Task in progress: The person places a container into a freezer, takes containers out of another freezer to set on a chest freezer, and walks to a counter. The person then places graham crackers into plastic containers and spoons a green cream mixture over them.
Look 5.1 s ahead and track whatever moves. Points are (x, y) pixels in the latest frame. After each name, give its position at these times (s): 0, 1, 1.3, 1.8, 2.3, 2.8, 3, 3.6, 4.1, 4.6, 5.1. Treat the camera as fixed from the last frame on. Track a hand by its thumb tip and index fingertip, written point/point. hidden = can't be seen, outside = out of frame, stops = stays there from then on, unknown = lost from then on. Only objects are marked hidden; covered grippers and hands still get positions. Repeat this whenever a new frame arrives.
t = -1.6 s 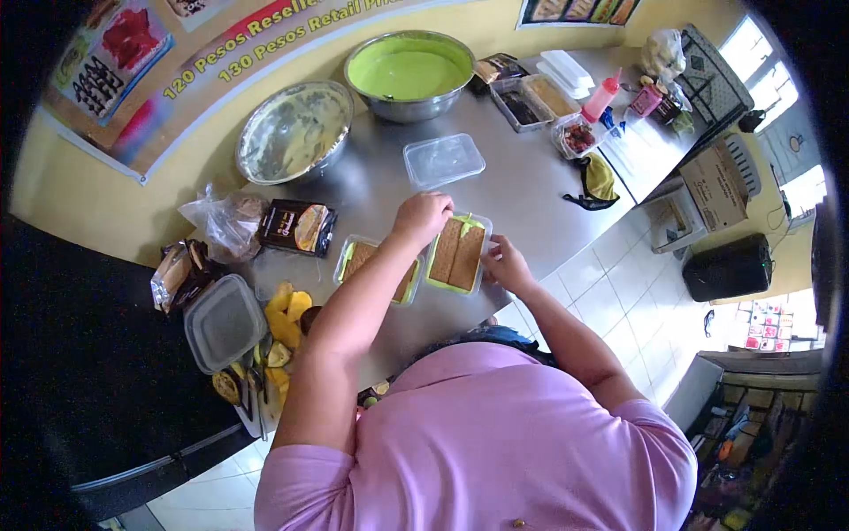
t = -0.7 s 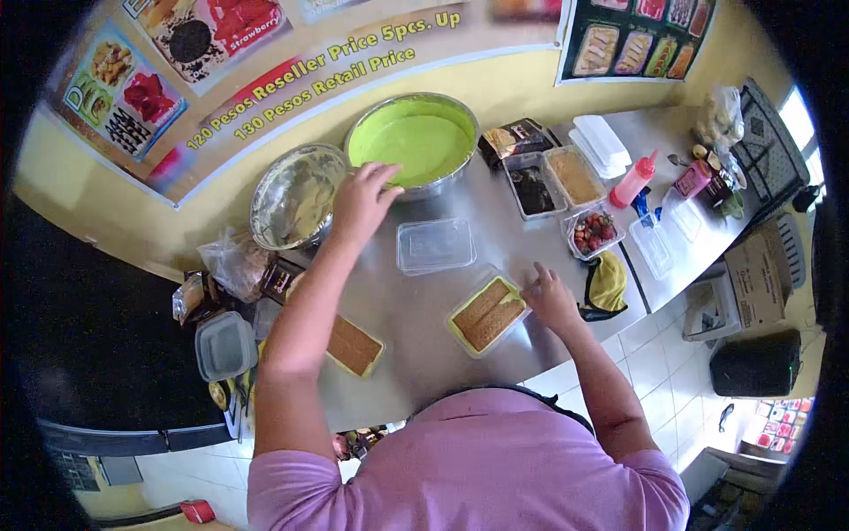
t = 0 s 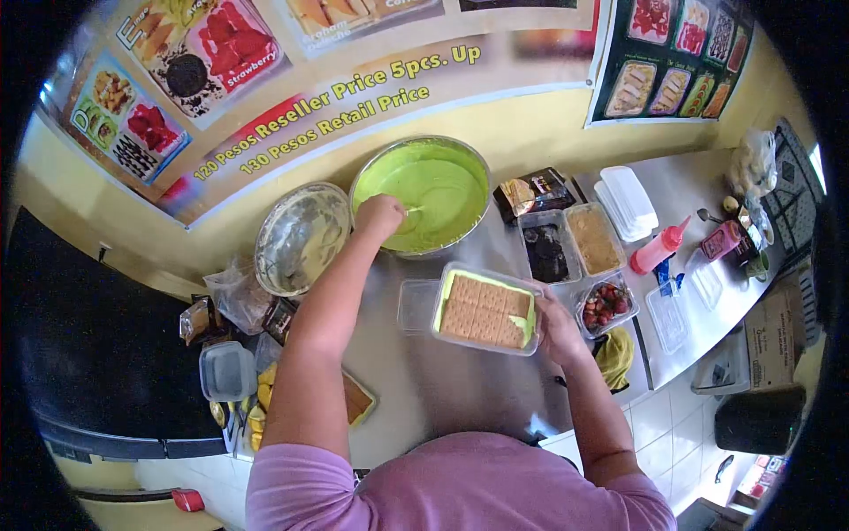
clear plastic container of graham crackers and green cream: (487, 311) (448, 247) (463, 281) (477, 284) (449, 263) (450, 302) (450, 302) (452, 328) (467, 359) (474, 312) (474, 346)
cream-coated serving spoon: (414, 210) (421, 246) (396, 223) (414, 202) (434, 282) (416, 276) (427, 299) (449, 354) (428, 395) (438, 307) (390, 252)
left hand: (397, 219)/(392, 217) (373, 264)/(379, 256) (373, 224)/(375, 221) (381, 225)/(380, 220) (380, 299)/(388, 285) (367, 292)/(373, 282) (383, 311)/(388, 301) (394, 341)/(404, 339) (384, 366)/(394, 368) (398, 333)/(401, 322) (367, 250)/(369, 245)
right hand: (539, 297)/(524, 282) (477, 282)/(488, 240) (497, 317)/(505, 274) (517, 314)/(522, 275) (475, 310)/(490, 257) (472, 350)/(494, 295) (471, 351)/(494, 298) (503, 321)/(497, 293) (511, 323)/(490, 307) (506, 357)/(529, 322) (527, 367)/(508, 352)

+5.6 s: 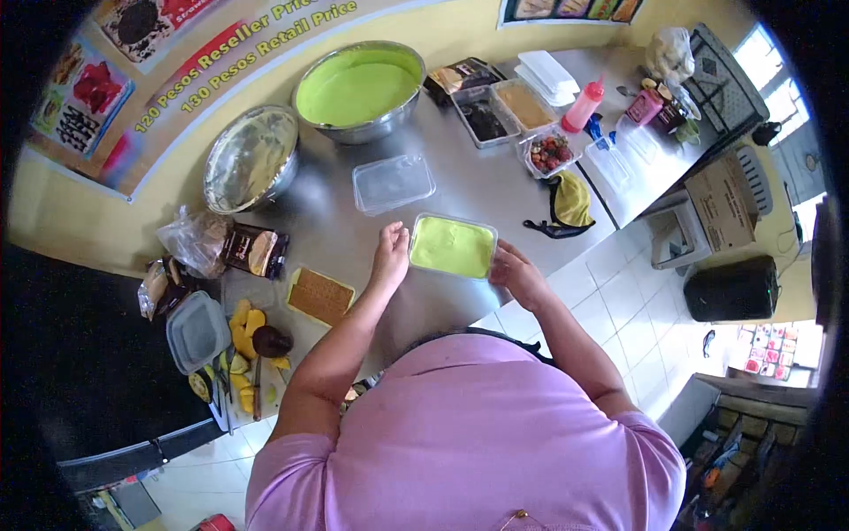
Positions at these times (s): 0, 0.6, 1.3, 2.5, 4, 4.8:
yellow cloth with black trim: (569, 202) (569, 202) (569, 202) (541, 222) stops
left hand: (405, 231)/(400, 223) (395, 224)/(392, 217) (419, 202)/(415, 201) (533, 222)/(538, 214) stops
right hand: (498, 250)/(492, 242) (498, 262)/(503, 244) (470, 278)/(491, 211) (674, 465)/(667, 468) (681, 457)/(689, 420) (662, 460)/(672, 415)

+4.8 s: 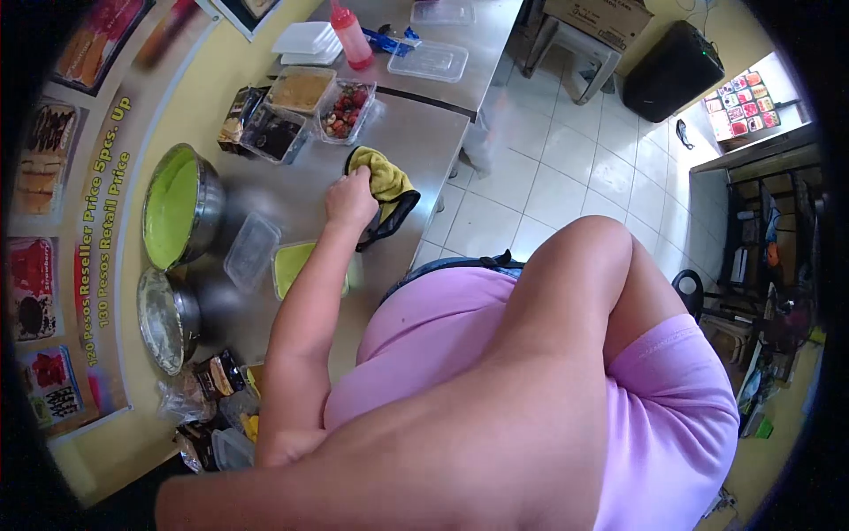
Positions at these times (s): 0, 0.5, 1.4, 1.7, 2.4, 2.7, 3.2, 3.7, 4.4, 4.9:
clear plastic container of graham crackers and green cream: (253, 380) (253, 380) (253, 380) (253, 380) (253, 380) (257, 392) (241, 340) (200, 215) (162, 228) (165, 236)
cream-coated serving spoon: hidden hidden hidden hidden hidden hidden (165, 271) (181, 217) (85, 225) (129, 231)
left hand: (364, 189)/(364, 178) (363, 191)/(363, 180) (364, 191)/(363, 180) (353, 196)/(349, 184) (259, 364)/(244, 350) (241, 435)/(228, 430) (167, 281)/(164, 268) (178, 233)/(179, 233) (88, 273)/(86, 264) (125, 272)/(124, 265)
right hand: outside outside outside outside (250, 459)/(205, 432) (287, 383)/(301, 381) (262, 301)/(270, 292) (243, 193)/(246, 171) (182, 229)/(179, 197) (192, 236)/(191, 201)

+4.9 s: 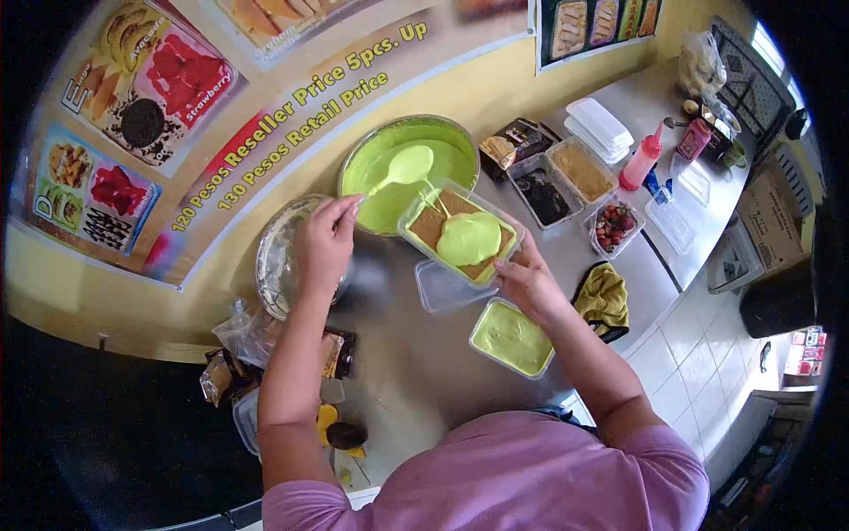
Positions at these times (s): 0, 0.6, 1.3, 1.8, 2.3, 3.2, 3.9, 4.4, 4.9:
clear plastic container of graham crackers and green cream: (460, 232) (497, 259) (449, 252) (452, 274) (451, 277) (460, 269) (415, 407) (408, 407) (404, 416)
cream-coated serving spoon: (394, 175) (405, 177) (441, 288) (416, 268) (401, 265) (428, 228) hidden hidden hidden
left hand: (354, 212)/(356, 202) (377, 201)/(377, 195) (382, 298)/(389, 287) (373, 289)/(378, 276) (356, 296)/(361, 284) (377, 266)/(376, 258) (341, 352)/(337, 345) (378, 396)/(376, 398) (377, 417)/(375, 414)
right hand: (496, 261)/(500, 218) (538, 288)/(539, 245) (486, 290)/(492, 242) (485, 315)/(496, 262) (486, 317)/(497, 265) (505, 291)/(498, 261) (453, 417)/(466, 361) (444, 429)/(427, 369) (446, 430)/(424, 369)

